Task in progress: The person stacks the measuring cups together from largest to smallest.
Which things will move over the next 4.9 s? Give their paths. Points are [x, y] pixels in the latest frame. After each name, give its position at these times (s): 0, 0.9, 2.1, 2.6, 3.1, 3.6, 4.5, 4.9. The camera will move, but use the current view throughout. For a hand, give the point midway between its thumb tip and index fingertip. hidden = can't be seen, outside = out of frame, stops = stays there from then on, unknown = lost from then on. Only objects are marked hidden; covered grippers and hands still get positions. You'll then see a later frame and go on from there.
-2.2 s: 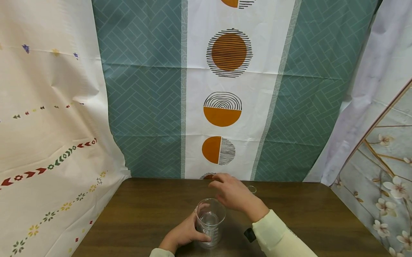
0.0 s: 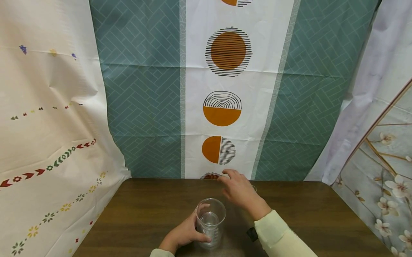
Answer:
right hand: [219, 186] [222, 184] [226, 184] [228, 184] [230, 185] [232, 185] [238, 186] [240, 187]

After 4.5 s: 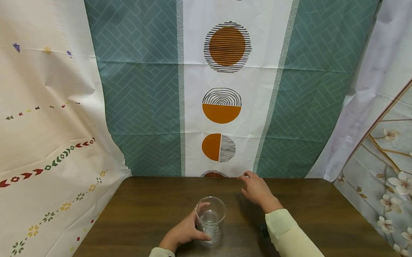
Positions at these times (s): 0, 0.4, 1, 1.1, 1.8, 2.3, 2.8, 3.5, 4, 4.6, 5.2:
right hand: [239, 184] [241, 184] [243, 185] [244, 185] [246, 186] stops

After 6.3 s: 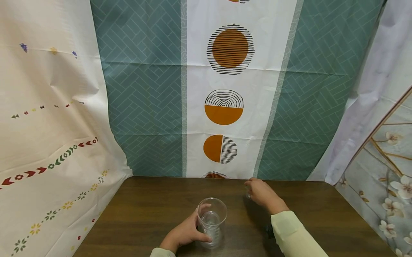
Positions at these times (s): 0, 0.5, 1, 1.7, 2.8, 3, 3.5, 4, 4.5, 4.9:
small clear glass measuring cup: [249, 191] [247, 190] [245, 189] [242, 189] [239, 190] [239, 190] [237, 191] [236, 193] stops
right hand: [245, 190] [243, 188] [239, 187] [237, 187] [233, 187] [233, 187] [232, 188] [230, 189] [228, 189] [227, 190]

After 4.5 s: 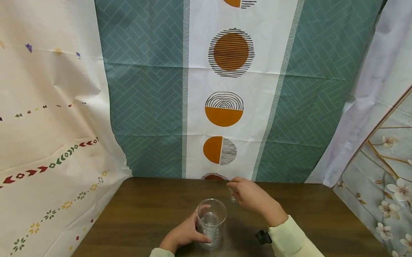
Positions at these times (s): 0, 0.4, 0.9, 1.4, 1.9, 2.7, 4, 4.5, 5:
small clear glass measuring cup: [234, 194] [233, 194] [232, 194] [230, 195] [228, 196] [226, 198] [221, 199] stops
right hand: [227, 190] [226, 190] [225, 191] [224, 191] [222, 193] [220, 195] [215, 196] stops

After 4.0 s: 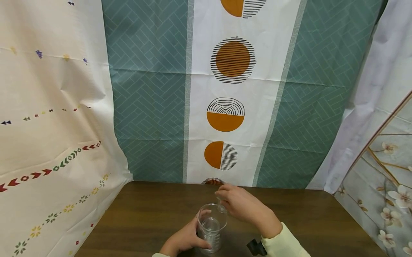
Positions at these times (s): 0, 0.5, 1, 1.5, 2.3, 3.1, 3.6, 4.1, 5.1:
small clear glass measuring cup: [223, 204] [221, 205] [220, 205] [219, 207] [217, 209] [215, 210] [215, 211] stops
right hand: [216, 201] [214, 201] [214, 202] [212, 203] [210, 206] [209, 207] [209, 209] [208, 211] [207, 214]

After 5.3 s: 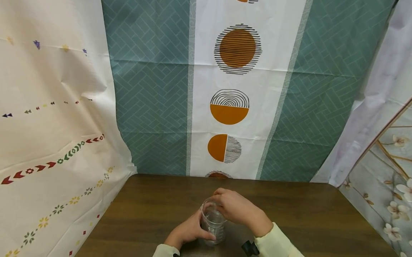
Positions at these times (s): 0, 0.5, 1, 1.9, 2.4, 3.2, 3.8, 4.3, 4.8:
small clear glass measuring cup: [217, 207] [216, 208] [214, 211] [213, 213] [213, 214] [213, 215] [212, 216] stops
right hand: [210, 207] [209, 209] [208, 210] [207, 214] [207, 213] [206, 216] stops

